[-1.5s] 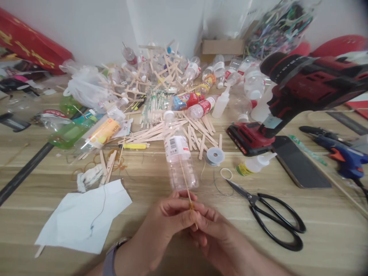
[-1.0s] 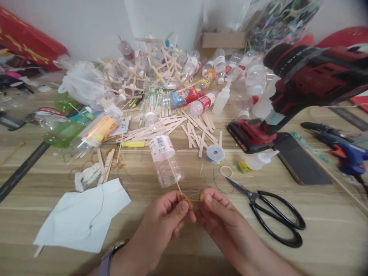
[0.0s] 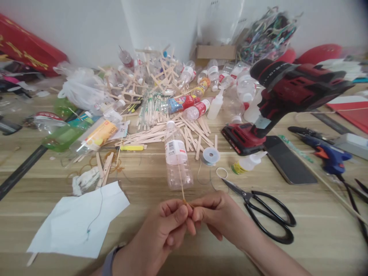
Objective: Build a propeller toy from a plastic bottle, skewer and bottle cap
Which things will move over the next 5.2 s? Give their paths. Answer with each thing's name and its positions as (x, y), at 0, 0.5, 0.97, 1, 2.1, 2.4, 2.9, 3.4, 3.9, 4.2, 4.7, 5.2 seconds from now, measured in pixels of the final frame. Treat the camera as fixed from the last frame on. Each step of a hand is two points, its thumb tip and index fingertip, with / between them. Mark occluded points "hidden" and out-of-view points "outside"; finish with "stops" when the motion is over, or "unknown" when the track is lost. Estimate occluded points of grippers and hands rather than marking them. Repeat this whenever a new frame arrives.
clear plastic bottle with skewer and propeller: (177, 154) (177, 153) (185, 150) (187, 149) (195, 142) (182, 151) (179, 153) (180, 156) (175, 153) (176, 154) (170, 153) (168, 152)
left hand: (192, 204)/(191, 223) (192, 201)/(191, 227) (194, 208)/(191, 224) (193, 208)/(190, 224) (191, 221)/(178, 243) (197, 219)/(185, 250) (188, 209)/(187, 229) (194, 205)/(190, 216) (192, 199)/(187, 212) (195, 200)/(190, 213) (195, 197)/(190, 209) (194, 196)/(190, 210)
right hand: (185, 208)/(187, 228) (184, 208)/(190, 233) (188, 204)/(193, 218) (188, 204)/(193, 219) (187, 202)/(192, 220) (185, 210)/(189, 227) (183, 218)/(188, 231) (185, 215)/(183, 223) (187, 205)/(188, 220) (191, 204)/(190, 216) (192, 203)/(190, 213) (191, 210)/(193, 219)

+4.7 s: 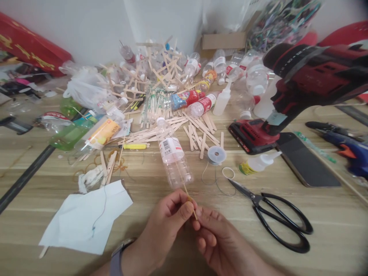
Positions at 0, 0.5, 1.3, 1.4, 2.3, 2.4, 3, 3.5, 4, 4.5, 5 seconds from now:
clear plastic bottle with skewer and propeller: (172, 153) (170, 152) (171, 155) (174, 155) (185, 157) (182, 157) (183, 152) (184, 150) (179, 154) (190, 154) (192, 157)
orange rubber band: (190, 201) (191, 205) (191, 205) (193, 210) (194, 216) (195, 216) (193, 209) (194, 200) (191, 209) (193, 208) (193, 211)
left hand: (198, 200)/(193, 212) (197, 200)/(194, 213) (195, 203)/(188, 220) (196, 207)/(187, 224) (200, 213)/(192, 230) (200, 213)/(195, 231) (197, 208)/(197, 226) (188, 214)/(196, 209) (185, 206)/(189, 211) (185, 203)/(188, 207) (187, 204)/(193, 216)
right hand: (195, 207)/(193, 216) (194, 215)/(196, 224) (204, 198)/(207, 217) (200, 195)/(210, 226) (187, 228)/(200, 242) (186, 230)/(197, 238) (188, 220)/(189, 230) (192, 204)/(197, 219) (187, 211)/(195, 225) (191, 214)/(196, 233) (189, 216)/(194, 238)

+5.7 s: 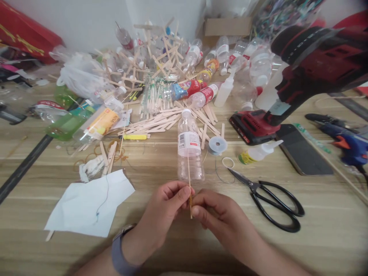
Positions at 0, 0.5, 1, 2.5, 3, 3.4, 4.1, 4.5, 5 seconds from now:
clear plastic bottle with skewer and propeller: (189, 146) (189, 147) (189, 146) (184, 146) (182, 147) (166, 159) (164, 181) (150, 174) (130, 160)
orange rubber band: (191, 202) (191, 203) (192, 203) (193, 200) (193, 205) (180, 216) (145, 248) (117, 274) (118, 248)
thin string: (219, 176) (219, 176) (219, 176) (219, 176) (219, 176) (219, 176) (187, 182) (197, 184) (216, 173)
left hand: (194, 187)/(189, 201) (195, 187)/(188, 202) (195, 190)/(191, 206) (196, 191)/(194, 205) (161, 166)/(164, 176) (171, 168)/(173, 162) (174, 205)/(161, 170) (154, 186)/(140, 161) (133, 173)/(118, 147)
right hand: (190, 206)/(194, 219) (197, 201)/(194, 209) (198, 200)/(200, 210) (189, 200)/(190, 220) (191, 206)/(198, 229) unknown

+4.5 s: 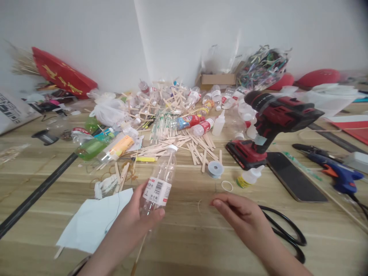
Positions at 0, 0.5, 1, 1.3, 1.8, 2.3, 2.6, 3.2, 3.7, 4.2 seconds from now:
clear plastic bottle with skewer and propeller: (158, 192) (141, 179) (146, 179) stops
orange rubber band: (134, 269) (135, 247) (136, 227) stops
thin string: (200, 206) (217, 195) (217, 197) (198, 228) (179, 220) (168, 219) (174, 216) (182, 204) (204, 226) (200, 226)
pale blue spool: (215, 169) (215, 169) (215, 169) (215, 169) (213, 172) (221, 172) (228, 172) stops
left hand: (162, 201)/(150, 180) (144, 190)/(133, 166) (188, 222)/(197, 202) (186, 225)/(194, 228) (168, 224)/(172, 234) (158, 224)/(159, 239) (156, 222)/(162, 227) (164, 228)/(171, 209) (206, 234)/(207, 226) (190, 221)/(191, 201)
right hand: (213, 200)/(211, 210) (218, 204)/(218, 217) (205, 232)/(201, 241) (210, 220)/(207, 225) (216, 172)/(212, 167) (220, 177)/(210, 169) (191, 215)/(187, 226) (222, 206)/(217, 209) (218, 228)/(213, 235) (213, 221)/(211, 229)

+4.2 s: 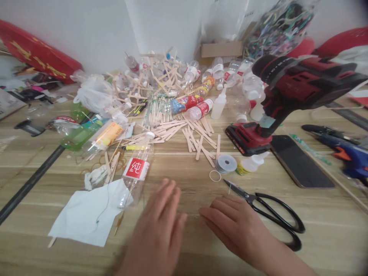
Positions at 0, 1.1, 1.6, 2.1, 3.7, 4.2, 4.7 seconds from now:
clear plastic bottle with skewer and propeller: (136, 169) (136, 169) (122, 159) (125, 159) (133, 164) stops
orange rubber band: (119, 222) hidden (106, 205) hidden (107, 206) stops
thin string: (193, 215) (168, 196) (176, 199) (184, 200) hidden (170, 214) (211, 204)
black scissors: (262, 209) (262, 209) (262, 209) (262, 209) (262, 209) (262, 210) (272, 227)
left hand: (180, 213)/(182, 192) (146, 186)/(130, 162) (120, 160)/(116, 152) (120, 171)/(111, 155) unknown
right hand: (205, 213)/(203, 220) (217, 202)/(206, 209) (236, 200)/(229, 207) (230, 202)/(226, 208) (258, 210)/(250, 190) (270, 219)/(256, 201) (247, 235)/(244, 218)

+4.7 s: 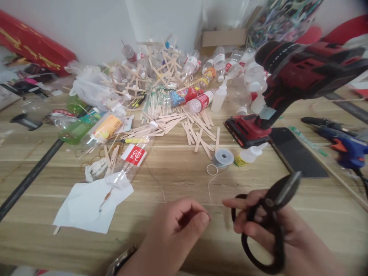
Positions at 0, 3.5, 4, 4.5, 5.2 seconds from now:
thin string: (209, 193) hidden (194, 187) (194, 187) (195, 183)
black scissors: (267, 213) (244, 188) (228, 221) (227, 221) (224, 221)
right hand: (244, 220)/(241, 206) (220, 191)/(230, 184) (228, 223)/(210, 230) unknown

